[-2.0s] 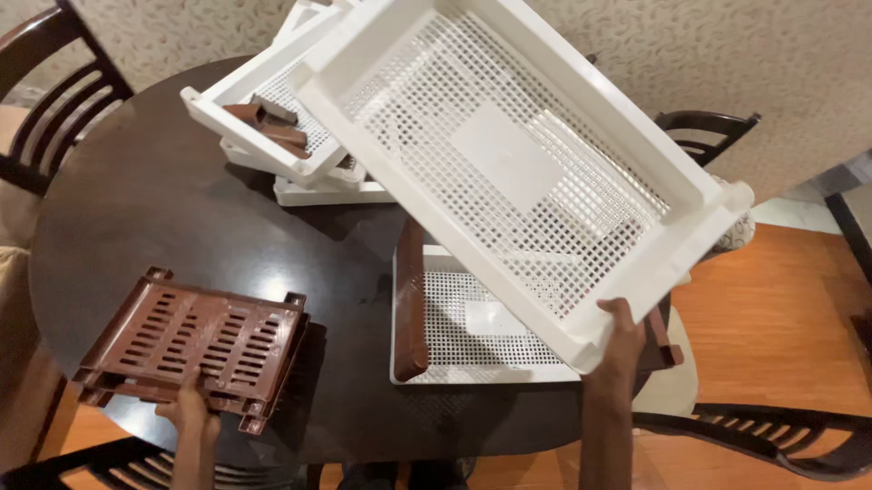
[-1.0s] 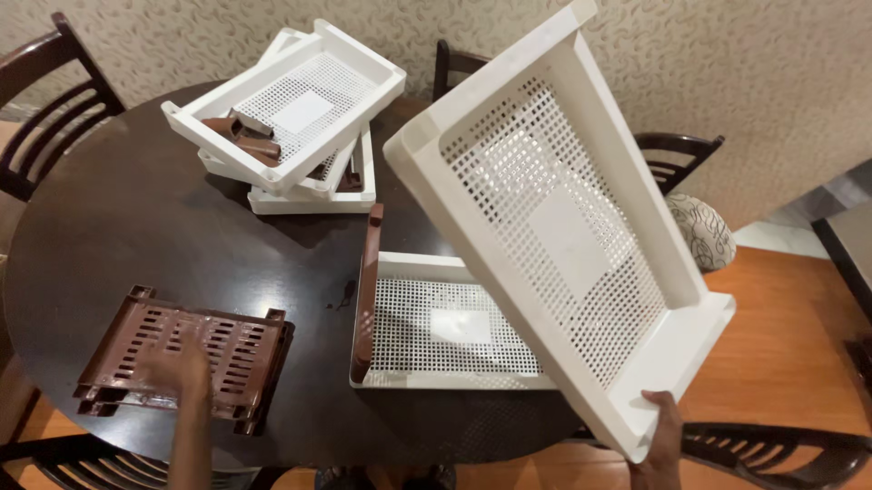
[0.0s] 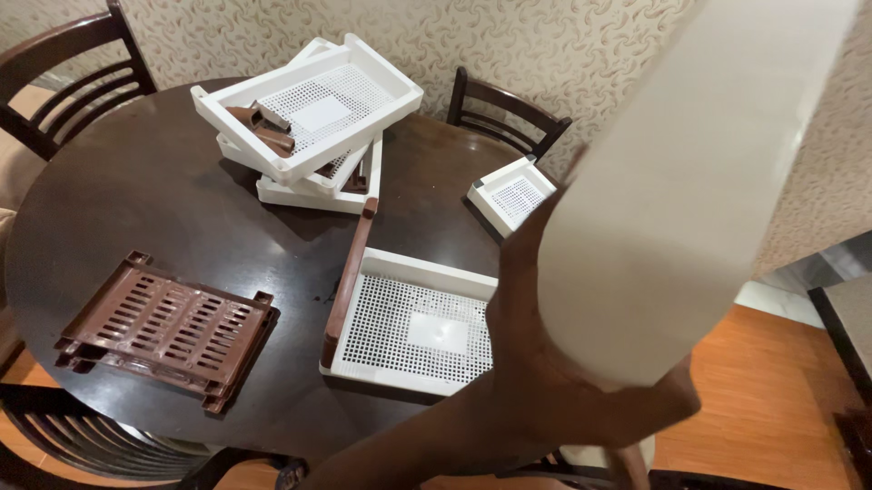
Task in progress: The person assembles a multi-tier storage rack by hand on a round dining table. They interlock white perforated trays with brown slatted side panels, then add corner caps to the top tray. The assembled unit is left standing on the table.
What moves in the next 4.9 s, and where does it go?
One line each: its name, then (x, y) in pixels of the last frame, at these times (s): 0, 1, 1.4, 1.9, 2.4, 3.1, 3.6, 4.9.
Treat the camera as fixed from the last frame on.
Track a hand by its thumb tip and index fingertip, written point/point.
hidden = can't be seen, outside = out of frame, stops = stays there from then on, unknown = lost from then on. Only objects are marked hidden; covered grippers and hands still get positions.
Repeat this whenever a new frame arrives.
white perforated tray: (668, 218) (493, 221) (543, 243) (626, 166) (495, 267) (501, 285) (509, 273) (503, 283)
brown slatted side panel: (349, 283) (349, 283) (349, 283) (349, 283) (326, 290) (329, 289) (342, 289) (357, 291)
left hand: (665, 336)/(580, 216) (614, 276)/(620, 248) (591, 308)/(551, 206) (364, 364)/(312, 319) (351, 353)/(330, 312) (362, 358)/(348, 318) (385, 358)/(371, 314) (391, 358)/(364, 311)
right hand: (625, 362)/(622, 366) (636, 274)/(608, 242) (626, 224)/(608, 208) (595, 202)/(675, 158) (385, 334)/(411, 319) (396, 356)/(408, 342) (419, 348)/(434, 332) (419, 350)/(415, 333)

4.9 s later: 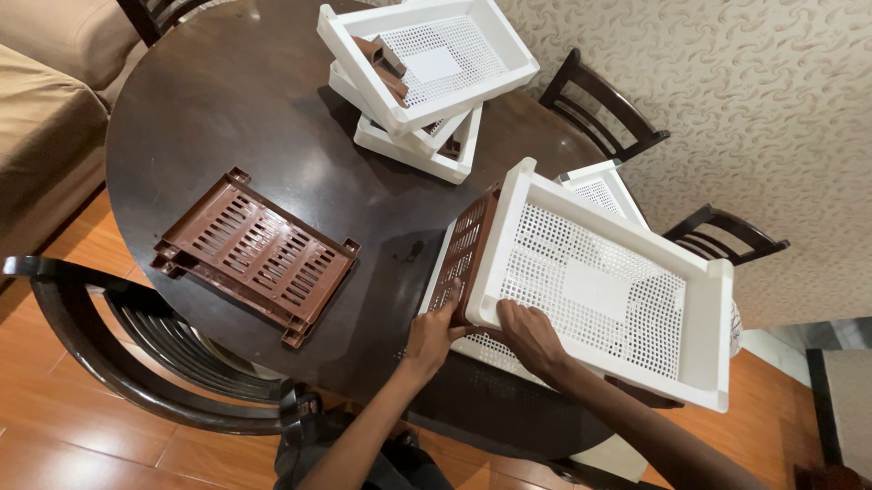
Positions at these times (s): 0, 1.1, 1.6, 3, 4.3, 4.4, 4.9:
white perforated tray: (599, 289) (599, 284) (599, 282) (578, 282) (604, 287) (600, 284) (591, 284)
brown slatted side panel: (462, 259) (463, 263) (463, 264) (478, 321) (478, 321) (478, 321) (468, 307)
brown slatted side panel: (646, 395) (646, 395) (646, 395) (656, 383) (688, 375) stops
left hand: (470, 330)/(454, 278) (471, 310)/(481, 298) (474, 331)/(470, 285) (585, 360)/(583, 335) (608, 368)/(598, 355) (629, 384)/(622, 353) (464, 228)/(462, 215)
right hand: (493, 329)/(492, 311) (496, 340)/(514, 323) (491, 338)/(514, 319) (661, 376)/(671, 368) (488, 254)/(513, 256) (469, 254)/(501, 238) (489, 283)/(509, 268)

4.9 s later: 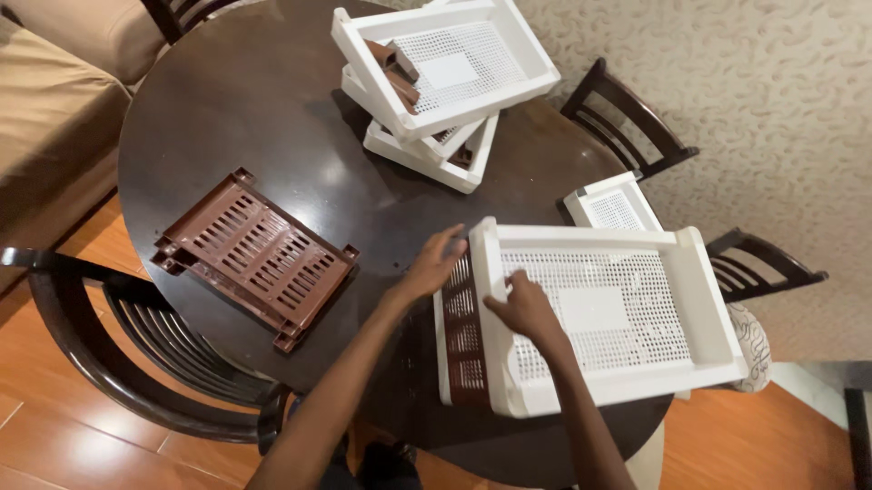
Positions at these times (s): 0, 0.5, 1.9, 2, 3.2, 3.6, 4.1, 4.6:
white perforated tray: (597, 310) (587, 308) (584, 306) (589, 299) (609, 295) (627, 294) stops
white perforated tray: (444, 354) (444, 354) (444, 354) (444, 354) (553, 356) (574, 366) stops
brown slatted side panel: (465, 327) (467, 343) (444, 294) (438, 300) (510, 259) (519, 264) stops
brown slatted side panel: (697, 421) (697, 421) (697, 421) (694, 423) (654, 461) (669, 467) (672, 473) (667, 475)
left hand: (462, 245)/(464, 230) (464, 242)/(477, 259) (507, 202)/(474, 188) (503, 225)/(464, 198) (623, 441)/(618, 424) (612, 432)/(611, 420) stops
right hand: (488, 303)/(511, 288) (460, 249)/(485, 240) (603, 292)/(612, 278) (661, 344)/(675, 335) (635, 440)/(657, 415) (637, 406)/(644, 388) (627, 409)/(640, 395) (620, 409)/(632, 393)

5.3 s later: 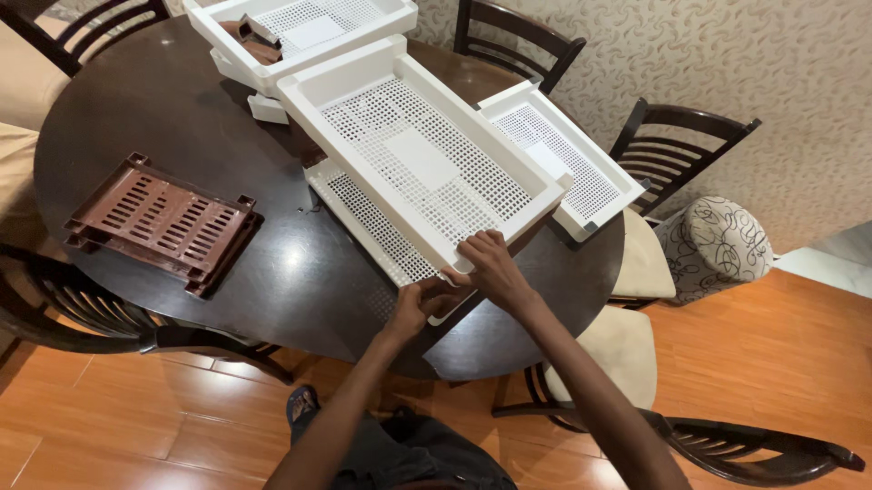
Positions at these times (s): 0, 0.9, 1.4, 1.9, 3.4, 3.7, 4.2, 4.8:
white perforated tray: (418, 158) (418, 157) (417, 154) (427, 148) (300, 144) (287, 109) (295, 114) (286, 113)
white perforated tray: (375, 229) (375, 229) (376, 227) (389, 229) (474, 178) (464, 175) (487, 187) (488, 198)
brown slatted side panel: (305, 146) (305, 146) (303, 150) (312, 135) (343, 262) (298, 225) (306, 230) (297, 227)
brown slatted side panel: (456, 293) (474, 283) (468, 283) (479, 270) (398, 82) (375, 80) (402, 99) (386, 105)
left hand: (450, 298)/(455, 291) (449, 298)/(452, 294) (446, 298)/(447, 293) (455, 290)/(445, 274) (366, 183)/(382, 182) (224, 150)/(220, 134) (260, 141)/(285, 154) (251, 143)/(282, 149)
right hand: (444, 276)/(460, 259) (464, 246)/(473, 257) (466, 241)/(476, 253) (466, 221)/(475, 234) (237, 120)/(262, 124) (290, 83)/(312, 73) (366, 161)/(369, 162) (333, 162)/(343, 156)

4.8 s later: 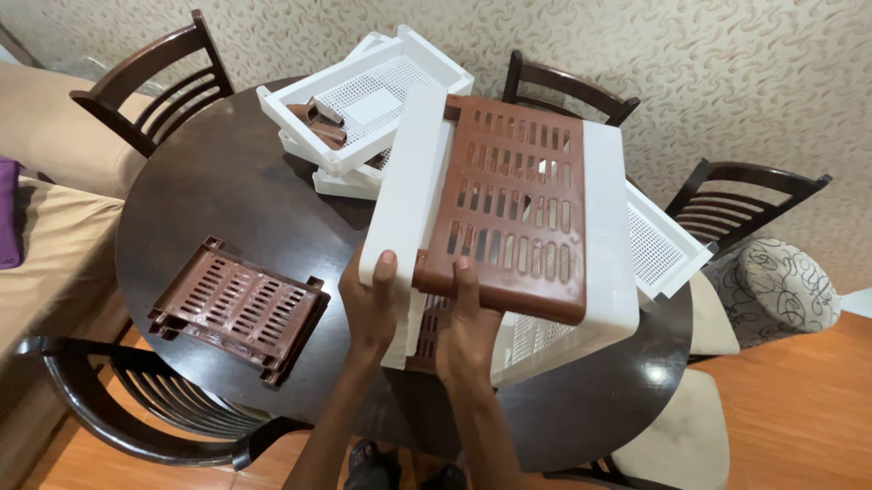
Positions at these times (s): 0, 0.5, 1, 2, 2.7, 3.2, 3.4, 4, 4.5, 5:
white perforated tray: (402, 211) (406, 217) (413, 217) (382, 221) (395, 219) (398, 220) (398, 216) (407, 209) (410, 205) (433, 218)
white perforated tray: (599, 279) (599, 271) (597, 247) (597, 247) (597, 247) (597, 247) (597, 247) (604, 220) (601, 219) (631, 232)
brown slatted side panel: (431, 333) (428, 339) (457, 326) hidden hidden hidden hidden hidden hidden hidden
brown slatted side panel: (511, 204) (514, 205) (520, 198) (484, 226) (495, 221) (492, 222) (493, 222) (505, 209) (506, 208) (540, 204)
left hand: (386, 254)/(399, 247) (401, 270)/(406, 258) (365, 157)/(358, 165) (418, 85)/(406, 120) (430, 87)/(423, 118) (439, 91)/(425, 123) (442, 91)/(424, 97) (454, 142)/(433, 139) (437, 127)/(434, 141) (427, 232)/(422, 200)
right hand: (463, 265)/(461, 251) (461, 269)/(459, 256) (586, 364)/(573, 350) (468, 89)/(478, 116) (482, 106)/(512, 143) (471, 106)/(505, 140) (508, 103)/(516, 116) (607, 173)/(591, 190) (606, 174)/(597, 193) (633, 175)/(602, 195)

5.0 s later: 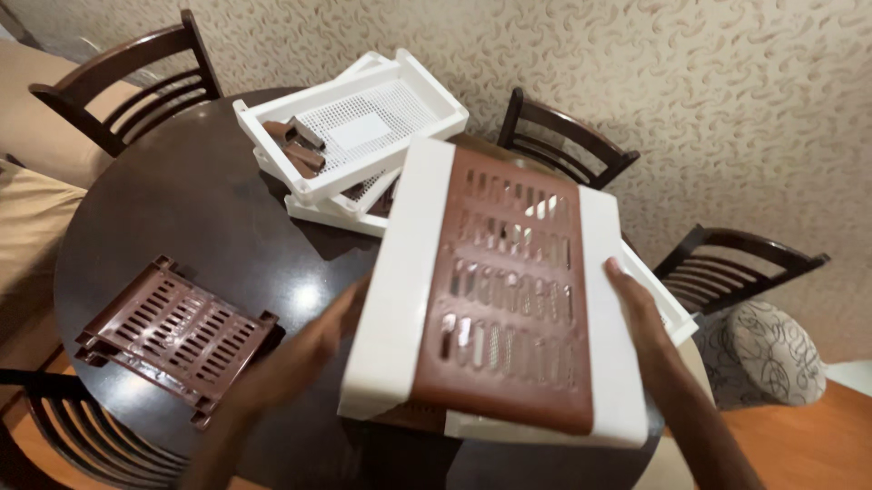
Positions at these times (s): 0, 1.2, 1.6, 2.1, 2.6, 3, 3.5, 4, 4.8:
white perforated tray: (398, 279) (395, 297) (408, 274) (484, 271) (488, 294) (482, 277) (484, 269) (468, 350) (467, 345)
white perforated tray: (608, 320) (543, 355) (547, 335) (520, 369) (470, 390) (459, 375) (459, 367) (454, 452) (437, 442)
brown slatted side panel: hidden (393, 455) (402, 436) (362, 415) (334, 391) (331, 362) (334, 350) (310, 426) (314, 416)
brown slatted side panel: (510, 283) (551, 184) (551, 166) (664, 303) (615, 380) (600, 371) (594, 354) (576, 478) (569, 476)
left hand: (369, 326)/(377, 274) (429, 232)/(417, 212) (374, 337)/(379, 334) (433, 372)/(409, 343) (456, 363)/(434, 323) (460, 335)/(439, 297) (462, 316)/(440, 281) (430, 447)/(423, 406) (339, 437)/(279, 368)
right hand: (612, 267)/(581, 274) (539, 381)/(555, 370) (542, 360)/(557, 354) (531, 396)/(521, 399) (478, 421)/(460, 425) (469, 406)/(455, 408) (478, 399)/(462, 398) (547, 463)/(538, 457) (617, 456)/(587, 437)

